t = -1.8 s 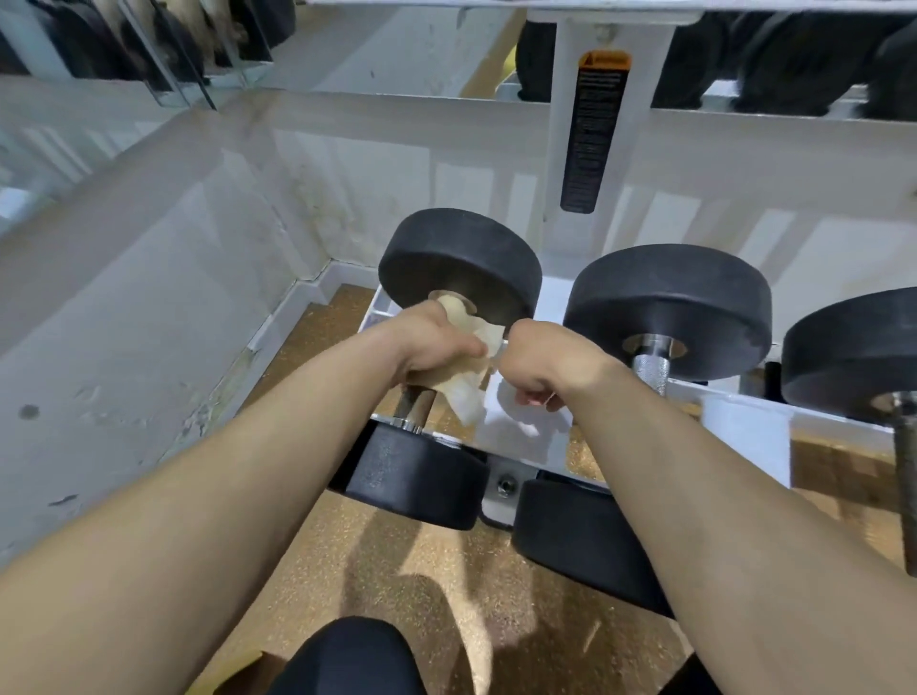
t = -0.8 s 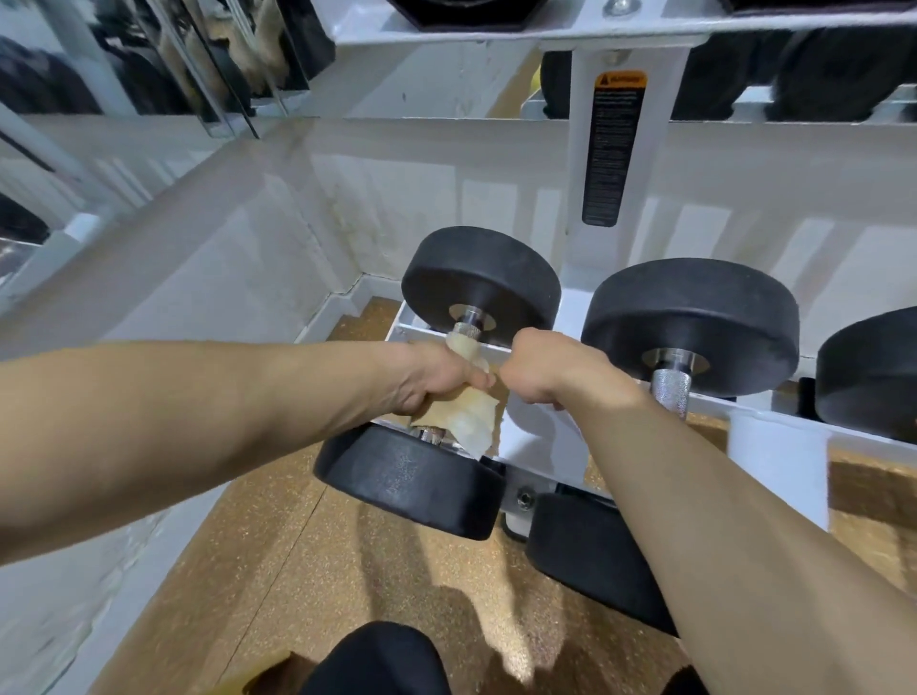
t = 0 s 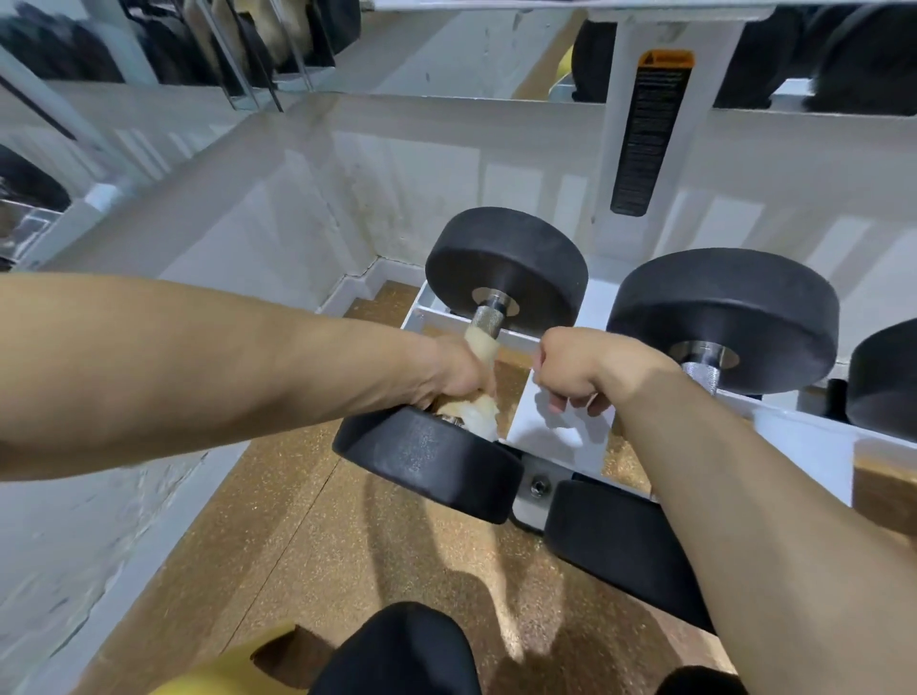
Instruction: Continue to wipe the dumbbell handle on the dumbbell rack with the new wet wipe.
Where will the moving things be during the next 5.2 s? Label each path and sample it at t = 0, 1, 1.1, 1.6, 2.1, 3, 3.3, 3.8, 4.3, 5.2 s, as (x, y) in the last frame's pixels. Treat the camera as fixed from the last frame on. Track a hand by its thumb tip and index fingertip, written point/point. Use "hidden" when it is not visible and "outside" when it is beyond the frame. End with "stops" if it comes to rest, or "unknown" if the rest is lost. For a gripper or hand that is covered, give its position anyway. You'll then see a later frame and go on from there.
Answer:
stained yellowish wet wipe: (476, 390) (473, 373) (467, 392) (483, 355) (462, 393) (462, 388) (470, 395) (487, 361) (457, 397) (482, 310)
left hand: (493, 392)/(481, 383) (508, 389)/(502, 398) (497, 404)/(477, 399) (529, 331)/(525, 337) (497, 406)/(491, 406) (507, 411)/(493, 419) (500, 388)/(484, 384) (530, 345)/(518, 342) (507, 412)/(481, 408) (467, 287)/(502, 274)
right hand: (561, 378)/(550, 396) (539, 370)/(537, 369) (546, 365)/(541, 365) (535, 362)/(514, 347) (556, 382)/(548, 384) (561, 370)/(554, 376) (565, 373)/(553, 377) (549, 372)/(535, 371) (561, 366)/(548, 371) (515, 329)/(482, 332)

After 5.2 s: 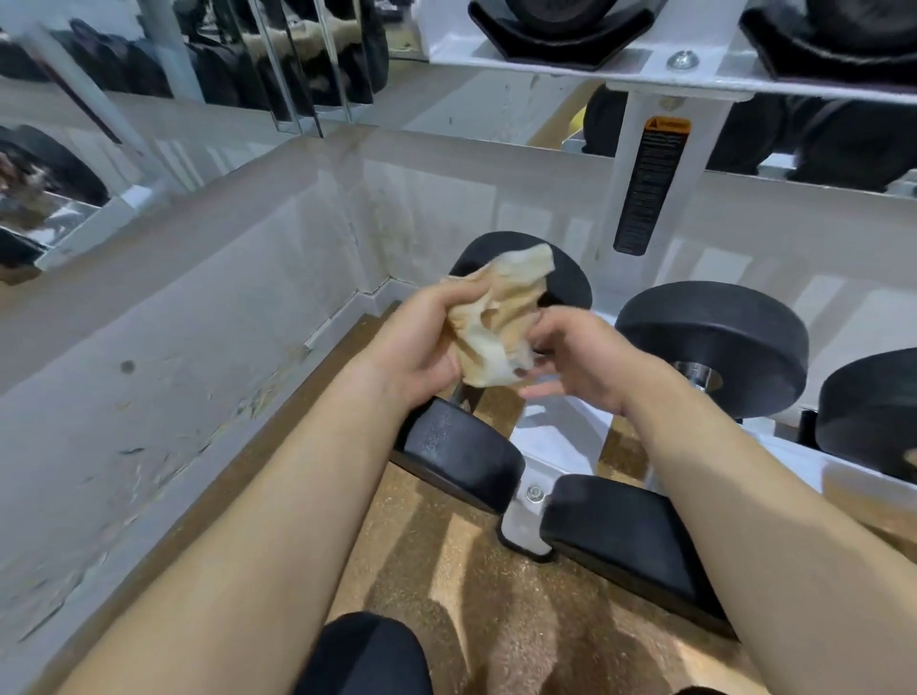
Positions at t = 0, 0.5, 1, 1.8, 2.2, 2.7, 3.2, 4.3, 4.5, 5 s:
stained yellowish wet wipe: (500, 317) (495, 305) (487, 302) (483, 365) (472, 365) (478, 370) (479, 367) (479, 361) (482, 364) (473, 382)
left hand: (491, 293)/(520, 286) (445, 338)/(465, 316) (449, 312)/(453, 266) (428, 316)/(434, 323) (430, 316)/(431, 322) (429, 315)/(433, 324) stops
right hand: (527, 336)/(497, 338) (536, 277)/(526, 276) (518, 309)/(510, 304) (549, 338)/(551, 355) (456, 332)/(468, 332) (445, 350)/(440, 356) (454, 321)/(466, 330) (459, 312)/(478, 323) (450, 318)/(456, 334) (435, 384)/(452, 385)

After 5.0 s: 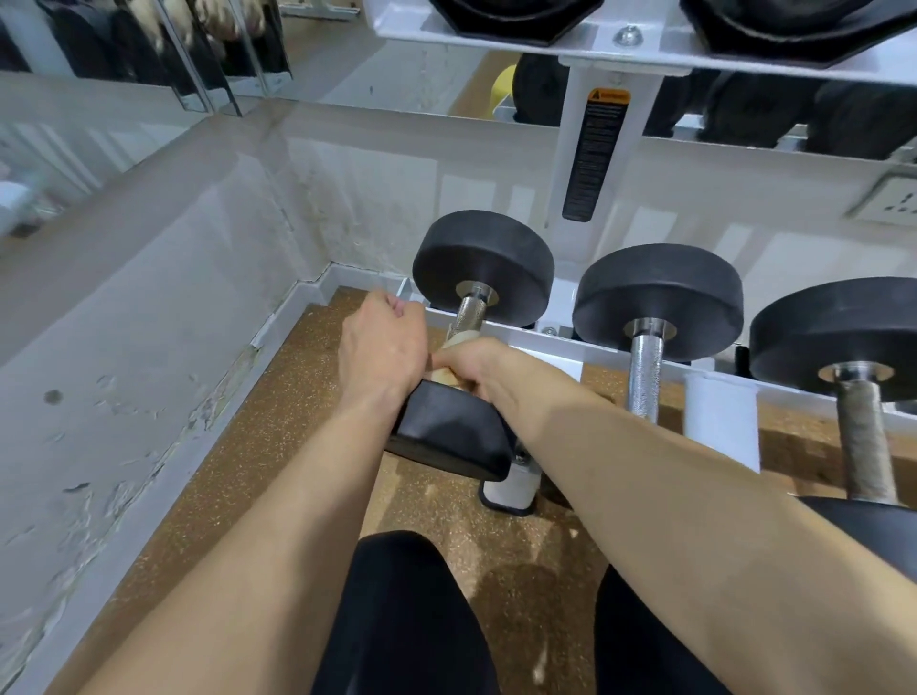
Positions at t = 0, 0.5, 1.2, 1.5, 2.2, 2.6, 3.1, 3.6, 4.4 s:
stained yellowish wet wipe: (453, 361) (451, 335) (452, 371) (456, 344) (501, 321) (473, 324) (472, 344) (479, 356) (456, 341)
left hand: (406, 305)/(411, 317) (403, 304)/(408, 313) (408, 305)/(411, 315) (405, 305)/(409, 315) (448, 290)/(436, 304) (437, 313)/(430, 322) (410, 309)/(412, 299) (408, 288)/(407, 295) (424, 320)/(439, 311)
right hand: (415, 368)/(433, 367) (435, 298)/(457, 303) (408, 367)/(430, 359) (432, 300)/(459, 305) (506, 314)/(492, 304) (458, 317)/(450, 308) (503, 338)/(495, 338) (495, 338)/(514, 354) (452, 316)/(447, 321)

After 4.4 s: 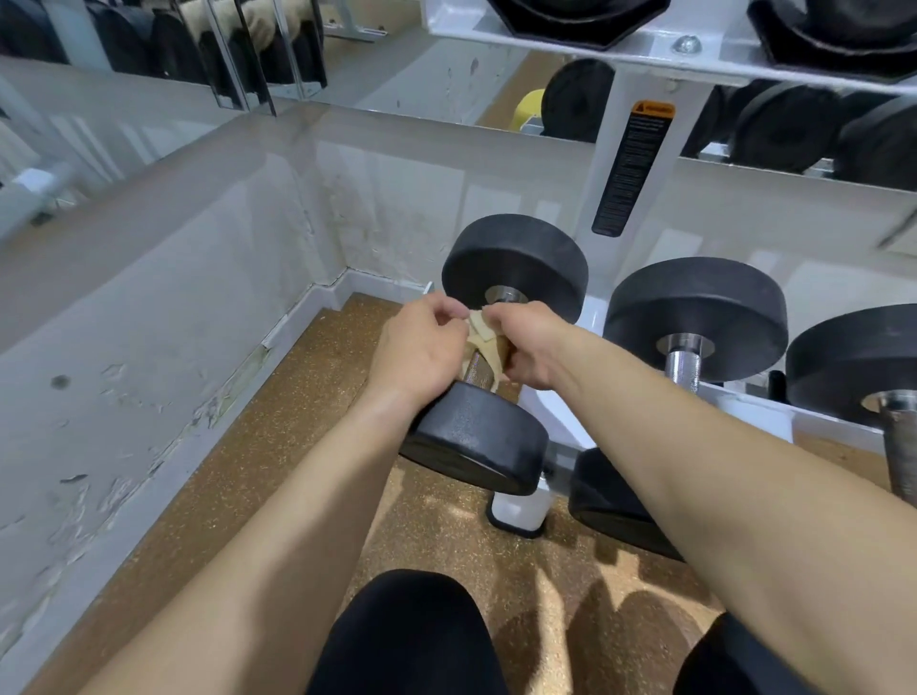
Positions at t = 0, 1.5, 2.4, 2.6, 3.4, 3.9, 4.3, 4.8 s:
stained yellowish wet wipe: (486, 345) (560, 355) (704, 369) (696, 360) (687, 401) (666, 390) (666, 403) (667, 391)
left hand: (456, 321)/(472, 313) (525, 303)/(516, 306) (707, 345)/(683, 333) (666, 327)/(664, 313) (632, 364)/(630, 348) (645, 367)/(646, 367) stops
right hand: (482, 320)/(477, 325) (572, 357)/(556, 345) (741, 366)/(720, 344) (736, 380)/(734, 365) (735, 384)/(746, 388) (632, 346)/(622, 359) (625, 401)/(619, 403) (628, 351)/(635, 356)

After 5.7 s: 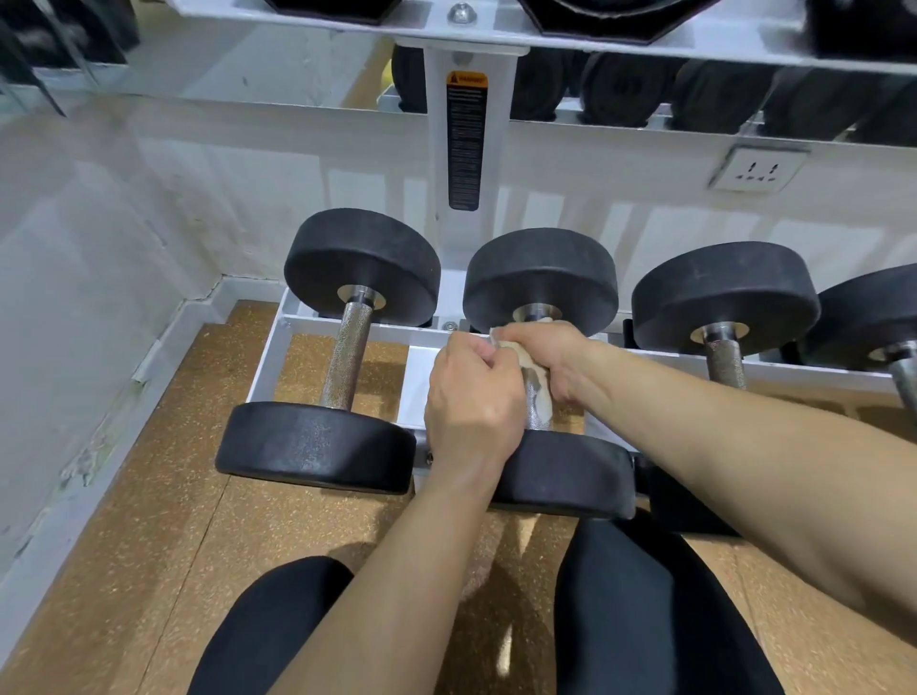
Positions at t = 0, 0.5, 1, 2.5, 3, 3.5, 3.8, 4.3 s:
stained yellowish wet wipe: (533, 381) (537, 390) (536, 388) (554, 393) (553, 374) (552, 383) (548, 360) (499, 345)
left hand: (495, 349)/(495, 357) (491, 353)/(499, 371) (545, 381)/(522, 386) (570, 398)/(568, 408) (585, 363)/(572, 371) (589, 367)/(579, 376) (580, 340)/(572, 349) (475, 351)/(505, 352)
right hand: (487, 339)/(502, 338) (492, 395)/(491, 412) (560, 403)/(536, 389) (640, 381)/(628, 395) (619, 375)/(629, 394) (629, 378)/(630, 391) (622, 371)/(628, 376) (613, 375)/(610, 392)

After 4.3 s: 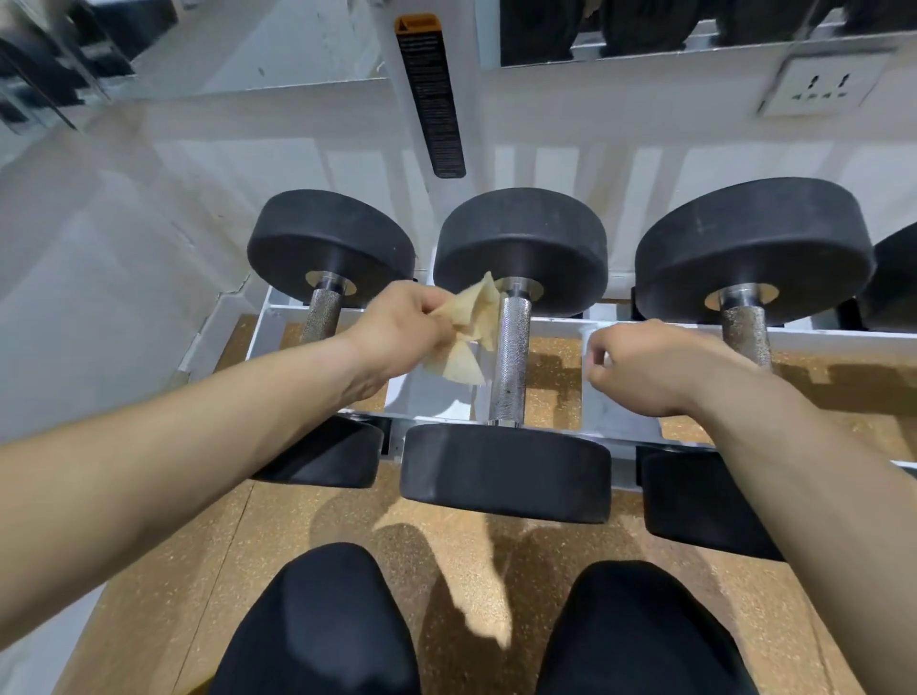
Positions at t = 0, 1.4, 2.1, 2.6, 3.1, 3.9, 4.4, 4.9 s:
stained yellowish wet wipe: (466, 328) (505, 386) (513, 354) (494, 370) (494, 355) (488, 395) (487, 385) (523, 356)
left hand: (442, 336)/(469, 336) (460, 379)/(464, 390) (484, 342)/(493, 333) (475, 363)/(457, 355) (496, 327)/(495, 325) (457, 393)/(455, 381) (442, 355)/(439, 351) (468, 354)/(437, 352)
right hand: (599, 356)/(599, 376) (532, 398)/(547, 415) (568, 380)/(580, 390) (541, 384)/(537, 383) (544, 389)/(519, 409) (550, 402)/(552, 413) (541, 384)/(557, 398) (555, 322)/(577, 335)

